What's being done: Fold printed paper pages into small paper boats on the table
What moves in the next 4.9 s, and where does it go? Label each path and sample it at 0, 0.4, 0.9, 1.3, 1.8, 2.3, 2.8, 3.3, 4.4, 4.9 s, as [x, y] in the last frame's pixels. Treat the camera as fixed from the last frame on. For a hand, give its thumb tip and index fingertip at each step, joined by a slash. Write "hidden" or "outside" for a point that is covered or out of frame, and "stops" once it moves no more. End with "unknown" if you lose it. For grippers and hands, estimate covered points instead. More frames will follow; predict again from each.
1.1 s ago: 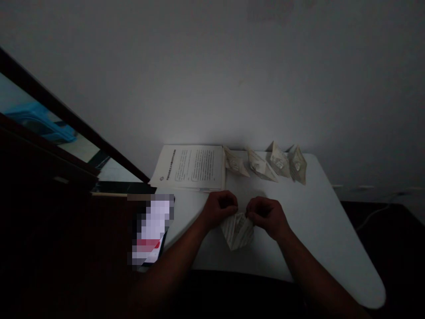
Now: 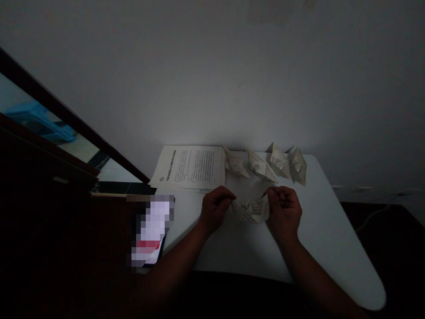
freshly folded printed paper boat: [251, 210] [259, 210] [256, 209] [246, 204] [239, 202] [251, 207] [257, 210] [254, 203] [247, 215] [238, 191]
left hand: [230, 199]/[233, 200] [249, 216]/[236, 213] [249, 216]/[237, 209] [237, 197]/[229, 194] [227, 187]/[225, 190] [237, 200]/[227, 206] [248, 218]/[235, 218] [243, 209]/[227, 215] [248, 213]/[245, 206] [234, 194]/[232, 188]
right hand: [271, 191]/[275, 193] [278, 191]/[282, 192] [278, 192]/[277, 189] [271, 196]/[265, 196] [254, 197]/[261, 195] [267, 192]/[277, 189] [277, 190]/[286, 193] [266, 190]/[269, 188] [256, 196]/[256, 196] [247, 206]/[246, 199]

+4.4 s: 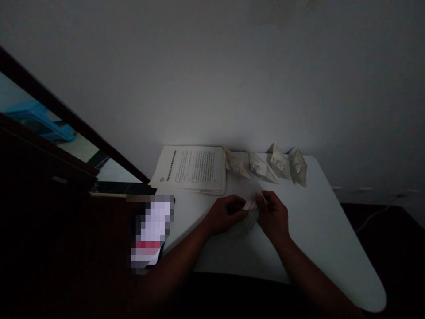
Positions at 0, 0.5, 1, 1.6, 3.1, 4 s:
freshly folded printed paper boat: [248, 216] [238, 192] [239, 192] [244, 195] [247, 193] [247, 211]
left hand: [248, 214]/[245, 207] [234, 195]/[233, 189] [239, 201]/[244, 193] [239, 205]/[244, 190] [245, 201]/[245, 198] [247, 205]/[238, 213]
right hand: [256, 197]/[257, 197] [248, 207]/[247, 200] [248, 209]/[245, 197] [243, 210]/[241, 199] [247, 206]/[249, 199] [250, 200]/[249, 200]

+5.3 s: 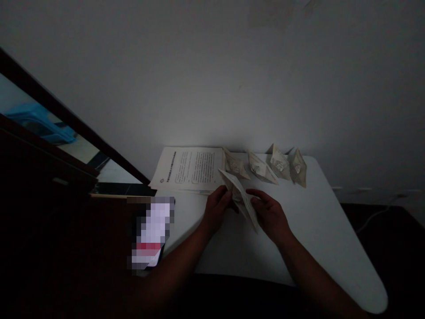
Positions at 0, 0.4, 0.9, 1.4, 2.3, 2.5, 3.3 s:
freshly folded printed paper boat: [240, 198] [233, 202] [237, 203] [232, 195] [219, 187] stops
beige paper boat: [236, 165] [236, 165] [236, 165] [236, 165] [235, 183] [235, 187] [230, 186]
left hand: [231, 193]/[235, 192] [229, 191]/[232, 188] [235, 195]/[231, 191] [225, 189]/[222, 185] [216, 186]/[217, 186] [219, 187]/[219, 187] [225, 192]/[219, 178]
right hand: [251, 200]/[245, 193] [246, 206]/[241, 202] [246, 205]/[243, 203] [252, 188]/[252, 178] [257, 200]/[257, 201] [255, 204]/[255, 204] [248, 204]/[248, 207]

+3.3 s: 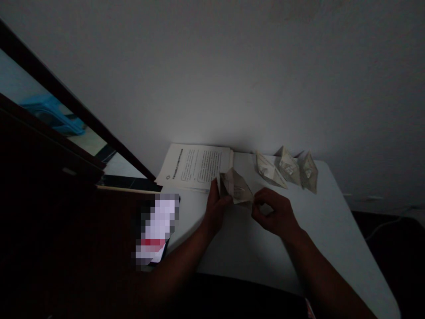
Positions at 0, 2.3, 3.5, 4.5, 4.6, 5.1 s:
freshly folded printed paper boat: [226, 190] [228, 189] [248, 167] stops
beige paper boat: [238, 187] [231, 186] [249, 163] stops
left hand: [233, 193]/[226, 178] [222, 184]/[223, 179] [241, 199]/[238, 188] [226, 193]/[221, 183] [226, 192]/[221, 183] [227, 192]/[223, 187]
right hand: [256, 207]/[256, 210] [244, 210]/[243, 212] [253, 185]/[251, 182] [247, 194]/[245, 192] stops

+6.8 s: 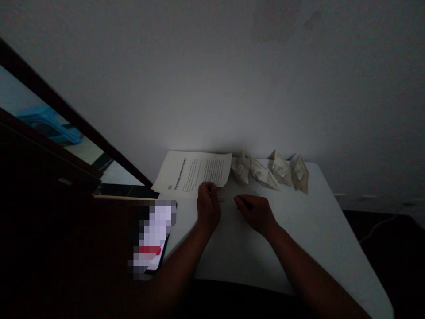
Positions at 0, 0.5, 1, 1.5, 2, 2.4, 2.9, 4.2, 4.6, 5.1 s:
printed page with bold heading: [195, 174] [210, 179] [228, 197] [261, 238] [281, 231] [274, 231] [264, 234] [262, 230] stops
left hand: [212, 188]/[214, 188] [232, 202]/[234, 207] [235, 208]/[234, 212] [220, 232]/[222, 219] [240, 229]/[245, 216] [245, 228]/[249, 215] [231, 222]/[240, 211] stops
right hand: [237, 200]/[234, 204] [236, 187]/[236, 204] [249, 204]/[246, 214] [291, 239]/[300, 258] unknown

